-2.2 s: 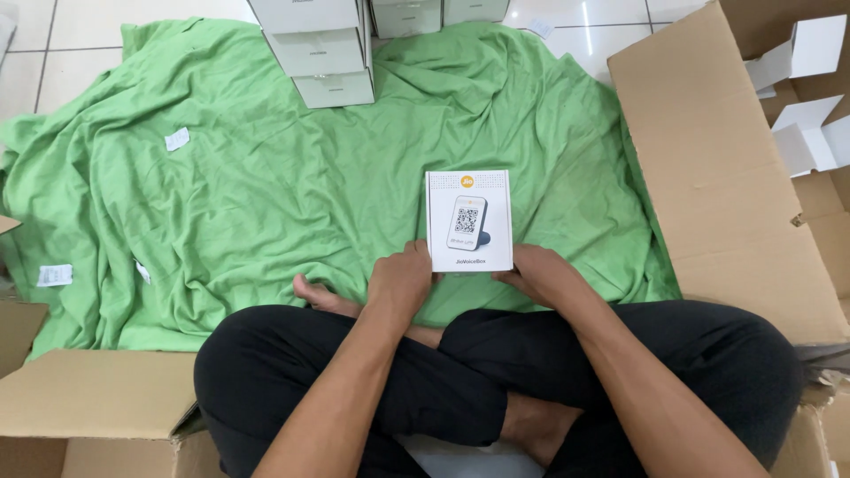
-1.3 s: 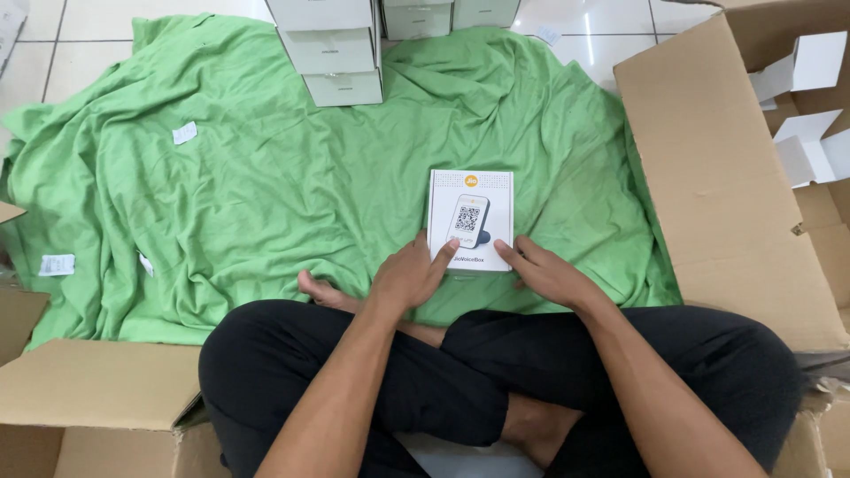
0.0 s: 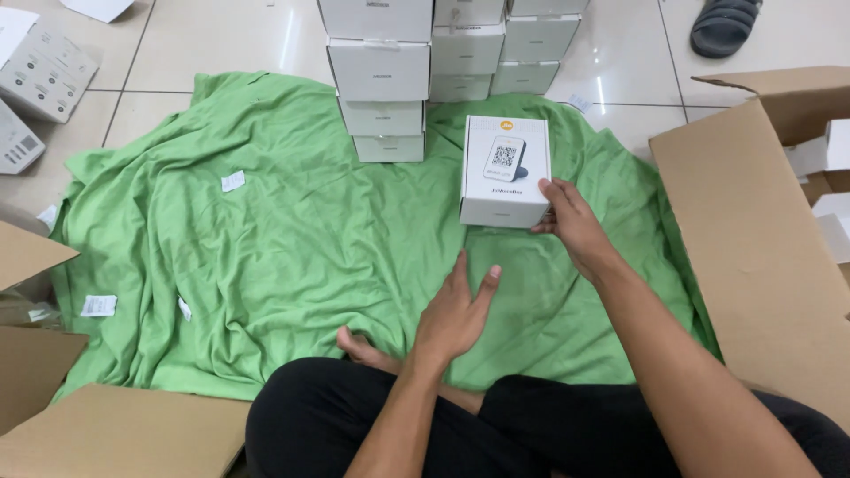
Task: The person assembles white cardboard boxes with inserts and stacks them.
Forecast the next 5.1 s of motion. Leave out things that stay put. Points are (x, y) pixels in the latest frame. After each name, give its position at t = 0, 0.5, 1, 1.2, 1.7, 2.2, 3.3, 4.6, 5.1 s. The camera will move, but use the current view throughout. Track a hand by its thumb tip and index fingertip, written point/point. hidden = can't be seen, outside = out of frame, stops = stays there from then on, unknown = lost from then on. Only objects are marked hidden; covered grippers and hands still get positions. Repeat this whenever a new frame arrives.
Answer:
closed white JioVoiceBox box: (505, 170) (467, 115) (470, 128) stops
white box with open lid flaps: (16, 138) (16, 138) (16, 138) (16, 138) (16, 138) (16, 138) (16, 138) outside outside
left hand: (496, 269)/(458, 250) (500, 262)/(465, 243) (495, 264)/(460, 247) (495, 264)/(458, 248) (411, 240)/(374, 224) (83, 235)/(51, 231) (68, 120)/(12, 74) (26, 139)/outside (38, 141)/outside
right hand: (546, 184)/(539, 182) (503, 118)/(495, 128) (525, 160)/(518, 171) (504, 217)/(506, 220) (418, 243)/(400, 238) (194, 221)/(192, 197) (208, 264)/(192, 226) (190, 242)/(165, 199) (188, 243)/(168, 202)

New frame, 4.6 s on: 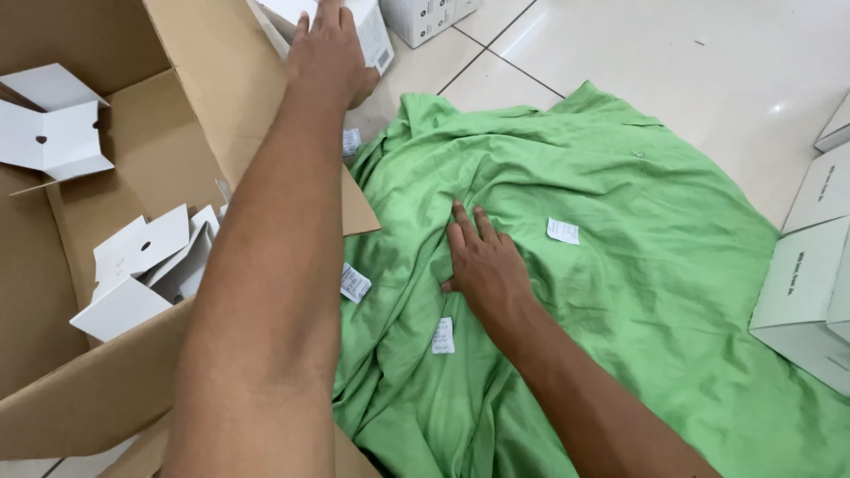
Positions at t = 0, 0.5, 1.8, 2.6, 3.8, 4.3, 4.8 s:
white box with open lid flaps: (332, 33) (315, 24) (689, 462) outside outside outside outside
left hand: (371, 71)/(339, 1) (378, 78)/outside outside unknown
right hand: (446, 289)/(457, 227) (445, 290)/(459, 233) (655, 452)/(637, 356) outside outside outside outside

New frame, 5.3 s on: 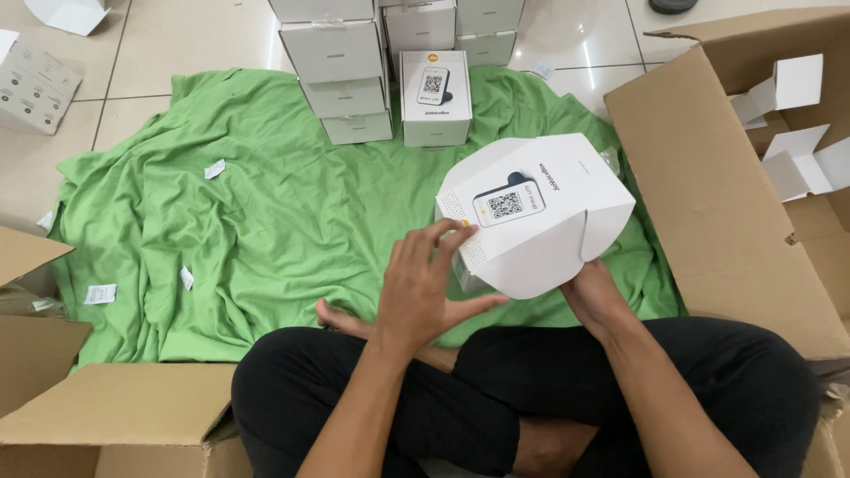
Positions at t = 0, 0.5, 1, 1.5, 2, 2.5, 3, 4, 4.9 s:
white box with open lid flaps: (531, 216) (534, 214) (519, 219) (453, 215) (467, 210) (468, 215) (469, 213) (331, 445) (331, 445)
left hand: (496, 287)/(464, 223) (475, 265)/(475, 228) (447, 243)/(439, 203) (408, 217)/(409, 214) (436, 241)/(427, 218) (443, 262)/(428, 234) (441, 257)/(418, 232) (241, 418)/(226, 364) outside
right hand: (563, 243)/(551, 231) (562, 237)/(544, 229) (520, 266)/(507, 257) (537, 247)/(542, 249) (511, 290)/(514, 264) (510, 297)/(511, 273) (508, 287)/(518, 265) (367, 337)/(353, 283) outside

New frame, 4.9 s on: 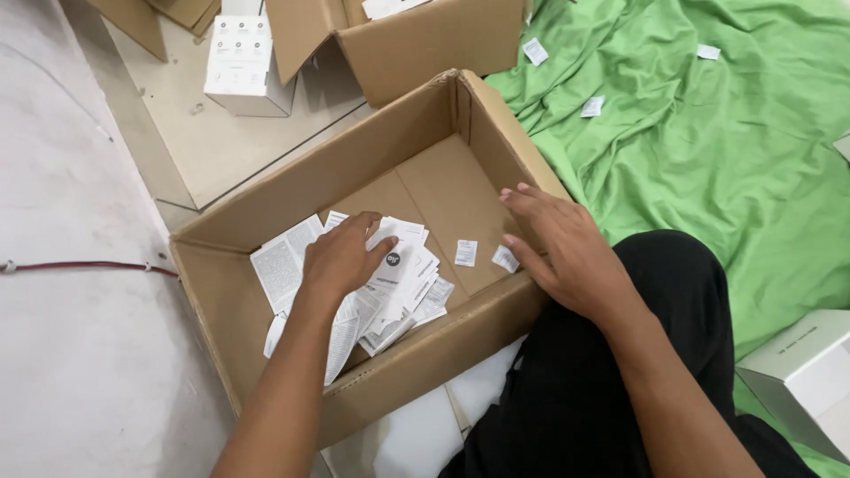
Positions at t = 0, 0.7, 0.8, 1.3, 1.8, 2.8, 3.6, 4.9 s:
white Jio paper cards: (393, 259) (388, 240) (389, 225) (462, 226) (415, 197) (595, 333) outside outside
left hand: (396, 236)/(377, 218) (380, 224)/(373, 215) (380, 214)/(372, 207) (432, 195)/(429, 189) (390, 180)/(392, 164) (676, 313)/(670, 296) outside outside
right hand: (510, 244)/(507, 199) (522, 234)/(526, 195) (521, 235)/(526, 198) (505, 255)/(507, 215) (549, 218)/(547, 193) (723, 377)/(719, 354) outside outside

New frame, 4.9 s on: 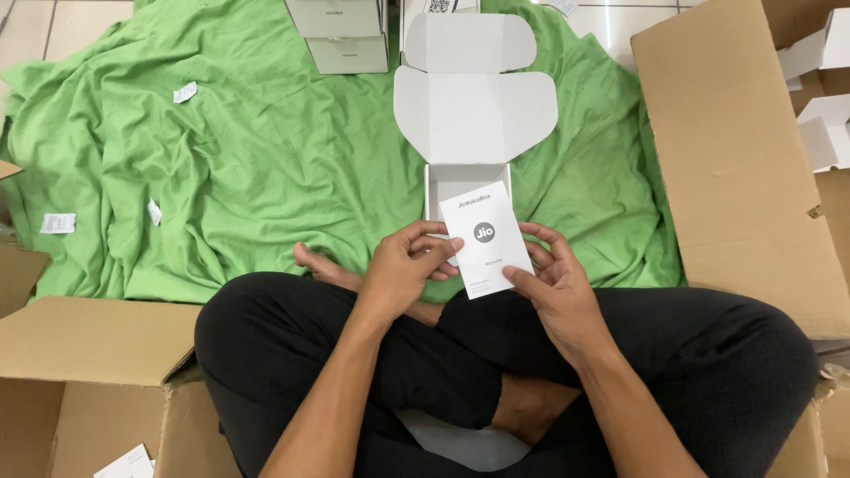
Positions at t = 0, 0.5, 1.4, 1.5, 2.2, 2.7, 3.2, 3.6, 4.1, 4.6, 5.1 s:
white Jio paper cards: (486, 239) (480, 232) (472, 212) stops
folded white cardboard insert: hidden hidden hidden hidden hidden hidden outside outside outside outside (601, 284)
left hand: (458, 242)/(453, 231) (452, 225)/(449, 208) (448, 222)/(444, 209) (455, 225)/(451, 211) (605, 292)/(606, 242) outside outside outside outside (696, 325)/(708, 301) (486, 259)/(486, 222)
right hand: (508, 271)/(515, 227) (513, 250)/(509, 230) (517, 245)/(513, 228) (518, 246)/(514, 229) (667, 297)/(691, 246) outside outside outside outside outside (609, 290)/(629, 283)

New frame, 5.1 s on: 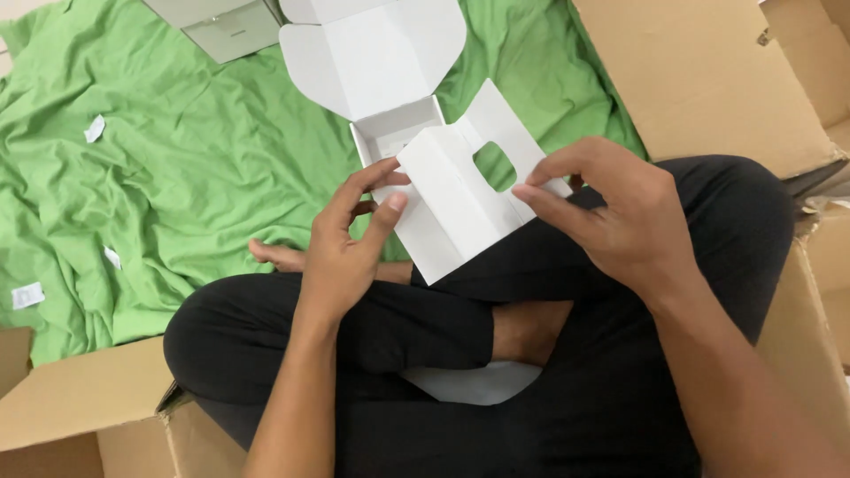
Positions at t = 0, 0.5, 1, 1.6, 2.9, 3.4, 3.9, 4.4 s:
folded white cardboard insert: (471, 183) (437, 164) (411, 148) (436, 117) (381, 145) (393, 147) (404, 148) (454, 143)
left hand: (399, 197)/(394, 158) (406, 191)/(401, 181) (388, 185)/(383, 178) (356, 173)/(344, 141) (388, 188)/(383, 169) (382, 188)/(382, 169) (415, 189)/(403, 166) (507, 197)/(501, 177)
right hand: (526, 188)/(544, 173) (490, 131)/(486, 106) (467, 156)/(467, 98) (458, 158)/(449, 130) (435, 176)/(424, 148) (442, 170)/(436, 156) (449, 172)/(455, 153) (642, 226)/(656, 198)

